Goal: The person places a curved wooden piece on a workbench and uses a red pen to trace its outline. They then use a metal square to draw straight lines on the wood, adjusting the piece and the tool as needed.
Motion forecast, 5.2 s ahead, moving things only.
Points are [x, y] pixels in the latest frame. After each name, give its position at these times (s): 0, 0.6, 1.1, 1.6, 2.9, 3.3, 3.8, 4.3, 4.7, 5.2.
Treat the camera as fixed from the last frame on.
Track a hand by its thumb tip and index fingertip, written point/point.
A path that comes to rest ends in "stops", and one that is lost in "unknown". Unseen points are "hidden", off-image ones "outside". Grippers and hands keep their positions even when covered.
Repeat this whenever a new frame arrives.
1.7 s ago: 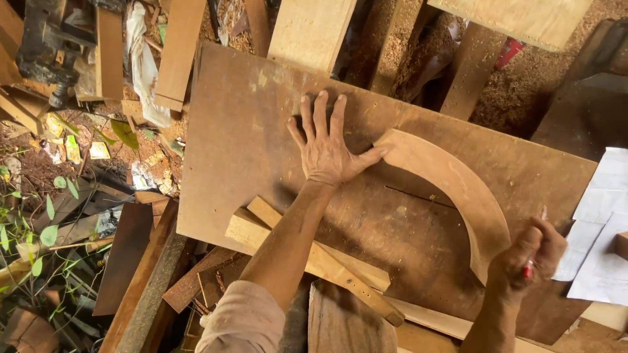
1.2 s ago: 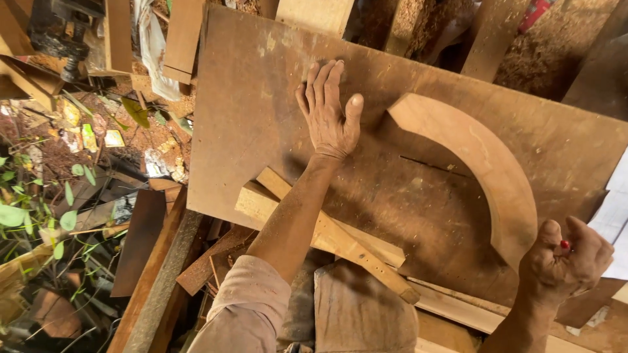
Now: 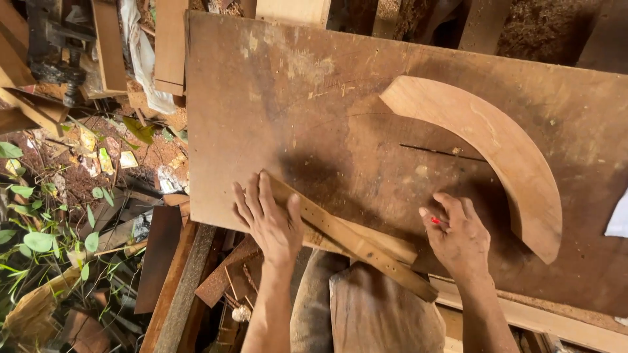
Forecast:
curved wooden piece: [498, 137] [498, 137] [498, 137] [475, 138] [438, 155] [437, 157] stops
red pen: [436, 221] [447, 222] [448, 219] [542, 143] [470, 48] [471, 52] [472, 51] [473, 52] [484, 47] [476, 51]
left hand: [298, 197]/[262, 173] [298, 192]/[268, 175] [362, 135]/[332, 108] [420, 90]/[368, 64] [419, 83]/[386, 81] stops
right hand: [423, 213]/[438, 198] [423, 202]/[439, 197] [426, 204]/[442, 195] [617, 120]/[521, 143] [433, 59]/[431, 63] [432, 62]/[431, 67] [433, 61]/[430, 67] [433, 62]/[431, 67] [439, 58]/[439, 61] [434, 59]/[435, 64]

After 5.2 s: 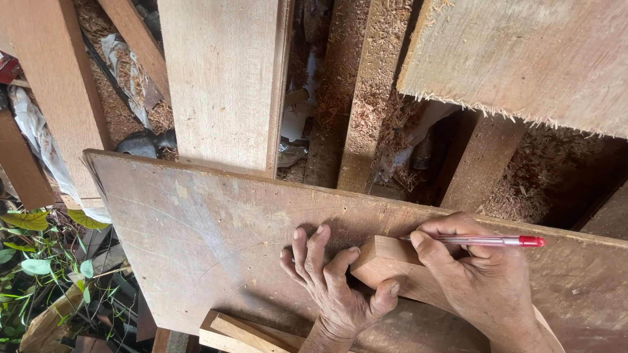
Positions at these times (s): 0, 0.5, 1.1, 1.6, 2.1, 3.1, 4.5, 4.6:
curved wooden piece: [426, 284] [425, 284] [428, 287] [479, 305] [514, 342] outside outside [565, 352]
red pen: [476, 240] [472, 241] [481, 238] [615, 352] outside outside outside outside
left hand: [396, 285]/[354, 254] [395, 285]/[354, 253] [397, 283]/[355, 251] [405, 289]/[357, 254] [401, 315]/[352, 267] outside [615, 330]/[591, 299] [613, 328]/[590, 297]
right hand: [418, 234]/[419, 238] [417, 237]/[417, 239] [420, 235]/[420, 241] [561, 299]/[564, 290] outside outside outside outside

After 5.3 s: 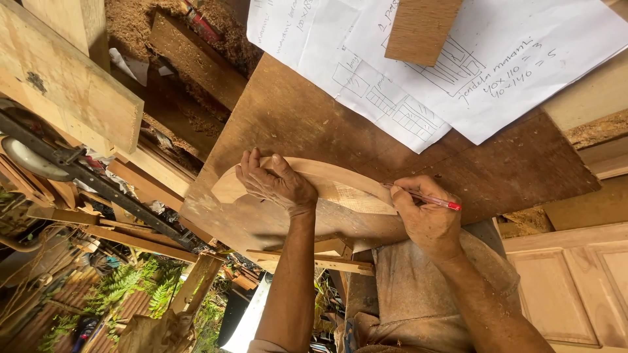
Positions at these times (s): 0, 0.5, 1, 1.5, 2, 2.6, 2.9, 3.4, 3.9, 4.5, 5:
curved wooden piece: [318, 178] [318, 178] [316, 177] [318, 178] [317, 177] [313, 177] [296, 181] [285, 183] stops
red pen: [424, 197] [424, 197] [425, 196] [426, 195] [438, 196] [481, 203] [482, 205] [489, 180] [473, 180] [452, 202] [468, 287]
left hand: [274, 156]/[257, 150] [274, 155]/[257, 149] [276, 154]/[257, 148] [277, 153]/[258, 149] [280, 155]/[259, 150] [280, 165]/[256, 162] [281, 182]/[253, 176] [276, 298]/[257, 284] [305, 315]/[300, 299] [422, 304]/[406, 281] [421, 313]/[407, 290]
right hand: [393, 187]/[393, 183] [390, 187]/[392, 184] [392, 187]/[392, 184] [395, 186]/[395, 184] [403, 186]/[402, 182] [460, 187]/[440, 194] [455, 193]/[442, 195] [464, 173]/[455, 172] [449, 177]/[446, 176] [428, 201]/[432, 204] [433, 282]/[428, 264]

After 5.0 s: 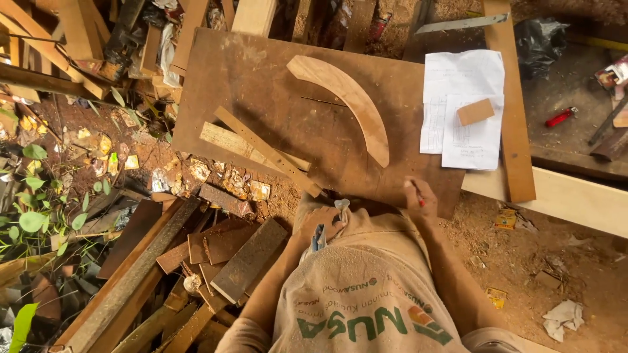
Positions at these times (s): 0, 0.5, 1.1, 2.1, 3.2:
curved wooden piece: [355, 98] [355, 98] [355, 98] [359, 107] [366, 115]
red pen: [418, 195] [389, 217] [364, 235] [375, 213] [377, 192]
left hand: [345, 221]/[339, 211] [348, 244]/[349, 236] [329, 270]/[324, 259] [373, 121]/[366, 97] [371, 124]/[362, 101]
right hand: [405, 184]/[408, 177] [383, 206]/[391, 201] [359, 226]/[361, 224] [370, 201]/[374, 199] [373, 184]/[377, 181]

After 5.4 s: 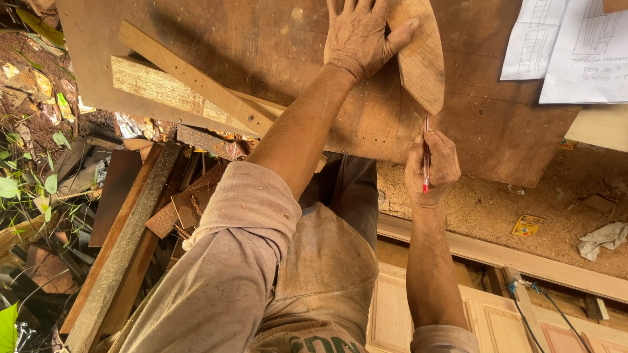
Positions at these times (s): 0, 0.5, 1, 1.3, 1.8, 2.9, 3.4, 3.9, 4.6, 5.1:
curved wooden piece: hidden hidden [402, 6] outside outside outside outside outside outside outside
red pen: [426, 155] [427, 158] [430, 160] [434, 167] [483, 189] hidden hidden outside [452, 160] [434, 145]
metal try square: hidden hidden hidden hidden hidden hidden hidden outside [416, 118] [392, 122]
right hand: [421, 136]/[426, 135] [421, 144]/[429, 140] [426, 145]/[429, 145] [427, 152]/[437, 146] [485, 164]/[453, 168] unknown

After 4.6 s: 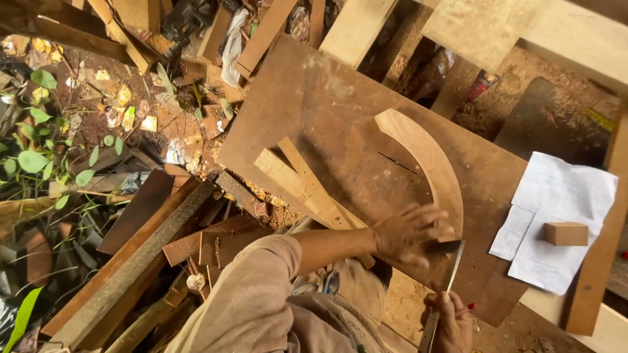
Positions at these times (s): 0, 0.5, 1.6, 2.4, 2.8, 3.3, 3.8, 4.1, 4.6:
curved wooden piece: [438, 169] [438, 169] [449, 180] [438, 216] [477, 225] stops
red pen: [468, 307] [460, 295] [412, 348] [427, 273] [442, 257] [445, 257] [446, 256] [445, 256] [450, 264]
metal try square: [451, 275] [436, 270] [450, 333] [446, 233] [464, 214] [485, 217] [487, 217] [487, 217] [496, 223]
left hand: [428, 266]/[451, 228] [426, 268]/[427, 266] [419, 175]/[454, 162] [409, 216]/[440, 213] [450, 252]/[481, 239] [454, 251]/[475, 246] stops
right hand: [444, 293]/[432, 285] [441, 282]/[442, 282] [414, 331]/[414, 335] [420, 261]/[421, 260] [437, 242]/[435, 240] [445, 242]/[442, 241] [445, 242]/[442, 239] [444, 243]/[442, 240] [452, 252]/[446, 248]

